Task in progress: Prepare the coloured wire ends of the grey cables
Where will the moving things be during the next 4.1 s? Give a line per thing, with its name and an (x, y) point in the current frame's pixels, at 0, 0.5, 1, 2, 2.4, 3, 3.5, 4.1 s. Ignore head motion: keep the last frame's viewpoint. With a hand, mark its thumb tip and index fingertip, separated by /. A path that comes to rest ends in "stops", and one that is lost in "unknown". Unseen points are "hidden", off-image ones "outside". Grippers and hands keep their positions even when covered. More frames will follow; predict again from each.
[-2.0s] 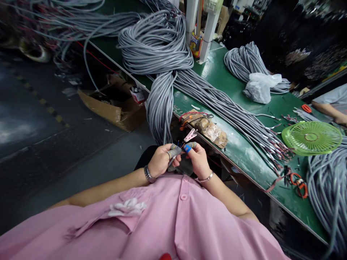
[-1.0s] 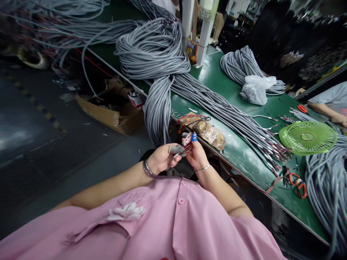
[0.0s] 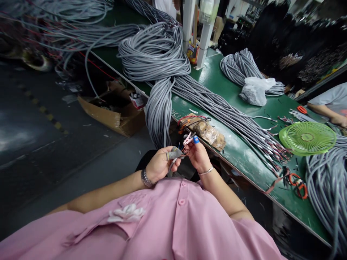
right hand: (195, 136)/(187, 139) (197, 133)/(186, 137) (199, 133)/(187, 137) (194, 134)/(187, 137) (197, 135)/(187, 140) (194, 135)/(188, 136) (198, 135)/(188, 140) (182, 152)/(183, 153)

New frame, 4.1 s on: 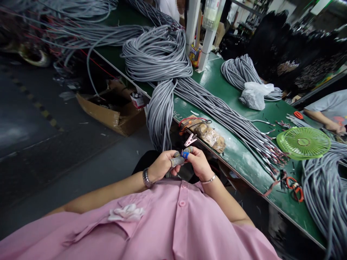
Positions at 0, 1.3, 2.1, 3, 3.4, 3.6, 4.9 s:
grey cable with coloured wire ends: (173, 165) (174, 160) (173, 160) (172, 159) (172, 161) (171, 161) (173, 157)
left hand: (183, 159)/(181, 163) (182, 152)/(179, 156) (180, 154)/(177, 158) (179, 153)/(177, 155) (180, 155)/(178, 157) (180, 155)/(177, 157) (181, 151)/(178, 154)
right hand: (183, 154)/(184, 154) (200, 140)/(189, 146) (183, 152)/(184, 153) (183, 151)/(185, 153) (183, 150)/(183, 153) (184, 150)/(184, 153) (201, 136)/(188, 140)

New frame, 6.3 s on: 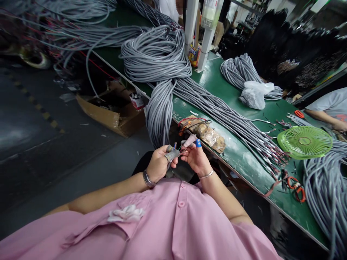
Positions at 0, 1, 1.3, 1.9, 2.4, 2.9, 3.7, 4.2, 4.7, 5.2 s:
right hand: (196, 141)/(185, 146) (197, 140)/(187, 145) (197, 139)/(188, 145) (201, 139)/(189, 143) (184, 155)/(185, 156) (180, 152)/(182, 154) (198, 136)/(188, 141) (197, 136)/(188, 140) (196, 139)/(189, 141) (197, 136)/(188, 139)

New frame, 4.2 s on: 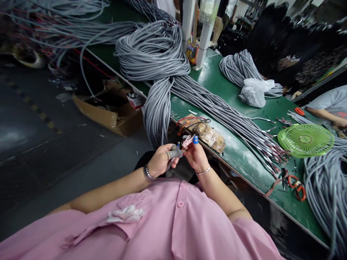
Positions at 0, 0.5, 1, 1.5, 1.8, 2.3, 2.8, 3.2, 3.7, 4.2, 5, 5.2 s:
left hand: (180, 152)/(179, 155) (179, 153)/(178, 156) (181, 152)/(179, 156) (178, 154)/(177, 156) (179, 152)/(177, 154) (180, 152)/(178, 154) (176, 150)/(174, 153) (177, 149)/(175, 152) (177, 151)/(174, 155) (173, 154)/(172, 158) (175, 152)/(174, 153) (176, 150)/(174, 151)
right hand: (196, 136)/(187, 141) (195, 139)/(187, 141) (195, 136)/(187, 139) (196, 138)/(188, 141) (195, 139)/(186, 142) (196, 136)/(187, 139) (194, 138)/(187, 140) (193, 136)/(188, 139) (195, 136)/(188, 140) (185, 153)/(182, 153) (189, 146)/(187, 149) (196, 136)/(186, 141)

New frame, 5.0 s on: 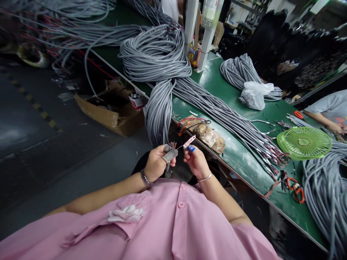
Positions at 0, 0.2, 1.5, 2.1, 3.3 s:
left hand: (176, 152)/(175, 153) (177, 149)/(175, 151) (177, 159)/(175, 159) (175, 162)/(176, 162) (187, 103)/(187, 97)
right hand: (190, 146)/(187, 149) (197, 137)/(187, 142) (207, 145)/(190, 146) (204, 166)/(196, 156) (232, 152)/(235, 146)

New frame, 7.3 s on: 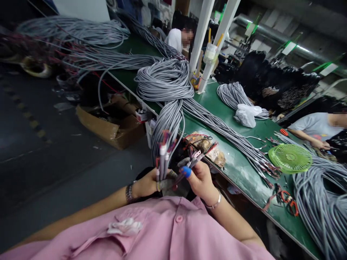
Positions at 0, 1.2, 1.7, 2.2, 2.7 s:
bunch of grey cables with white sleeves: (163, 165) (152, 149) (167, 149) (169, 151) (178, 154)
single grey cable with white sleeve: (187, 169) (177, 164) (176, 170) (179, 169) (182, 169)
left hand: (174, 186)/(176, 184) (166, 162)/(162, 171) (179, 166)/(172, 174) (180, 170)/(176, 172) (183, 173)/(180, 176)
right hand: (183, 170)/(181, 169) (175, 173)/(173, 172) (172, 182)/(171, 184) (183, 170)/(183, 167) (185, 167)/(185, 168)

